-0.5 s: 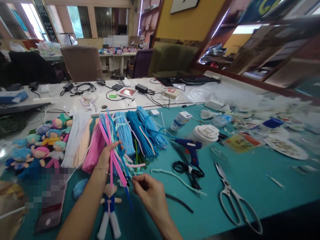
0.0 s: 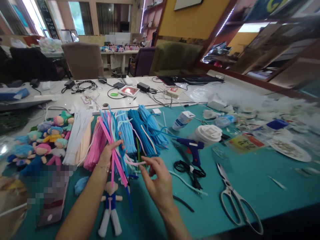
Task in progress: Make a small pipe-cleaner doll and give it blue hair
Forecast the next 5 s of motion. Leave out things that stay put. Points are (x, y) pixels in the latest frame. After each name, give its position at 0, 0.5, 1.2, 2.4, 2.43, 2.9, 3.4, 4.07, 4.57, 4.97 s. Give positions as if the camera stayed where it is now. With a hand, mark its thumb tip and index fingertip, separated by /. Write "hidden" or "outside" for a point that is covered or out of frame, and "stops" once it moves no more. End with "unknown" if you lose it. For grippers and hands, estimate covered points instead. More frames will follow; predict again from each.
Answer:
dark blue pipe cleaner: (125, 181) (129, 178) (127, 178) (119, 177) (119, 177) hidden hidden hidden (130, 166) (184, 186)
left hand: (122, 141)/(121, 133) (124, 140)/(124, 142) (122, 139)/(121, 139) (118, 137)/(120, 135) (119, 137)/(121, 135) (127, 144)/(127, 144) (127, 144)/(127, 143) (130, 149)/(130, 146) (130, 152)/(129, 141) (122, 145)/(123, 139)
right hand: (141, 164)/(139, 157) (130, 162)/(128, 169) (129, 167)/(127, 171) (125, 176)/(128, 182) (127, 176)/(129, 180) (145, 177)/(142, 166) (141, 184)/(140, 179) (139, 181)/(139, 182) (141, 182)/(145, 194) (236, 214)/(242, 230)

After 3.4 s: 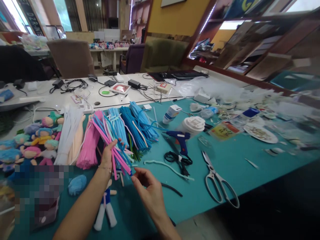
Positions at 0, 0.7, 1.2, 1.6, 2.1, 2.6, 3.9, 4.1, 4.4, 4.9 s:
dark blue pipe cleaner: hidden hidden (122, 159) (171, 172) (108, 132) (110, 136) (112, 140) hidden hidden hidden
left hand: (118, 139)/(119, 138) (122, 143)/(122, 141) (122, 147)/(121, 137) (114, 141)/(115, 135) (118, 137)/(119, 136) (122, 140)/(119, 135) (122, 141)/(120, 145) (123, 144)/(122, 146) stops
right hand: (133, 175)/(133, 171) (131, 172)/(131, 174) (133, 174)/(138, 184) (212, 189)/(218, 203) (120, 148)/(120, 151) (125, 164)/(127, 165) (128, 165)/(128, 173) (129, 163)/(129, 171) (126, 162)/(126, 168) (125, 171)/(123, 176)

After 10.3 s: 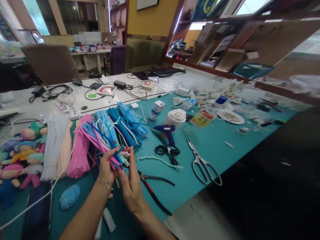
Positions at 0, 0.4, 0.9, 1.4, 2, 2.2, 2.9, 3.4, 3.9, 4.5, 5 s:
bunch of pink and blue pipe cleaners: (103, 145) (103, 143) (101, 143) (96, 140) (102, 144) (105, 146) (103, 142) (117, 135) (110, 129) (96, 137) (96, 137)
left hand: (116, 148)/(115, 142) (118, 149)/(116, 145) (117, 143)/(115, 144) (108, 140)/(109, 139) (118, 146)/(115, 145) (123, 148)/(120, 147) (124, 146)/(121, 156) (135, 152)/(130, 158) (120, 142)/(116, 155) (107, 139)/(108, 143) (109, 138)/(107, 147)
right hand: (123, 169)/(132, 149) (126, 155)/(124, 155) (135, 158)/(136, 164) (140, 158)/(139, 161) (124, 168)/(124, 158) (125, 161)/(123, 164) (128, 146)/(126, 146) (107, 133)/(109, 129) (102, 95)/(100, 101) (130, 121)/(130, 119) (131, 116)/(130, 117)

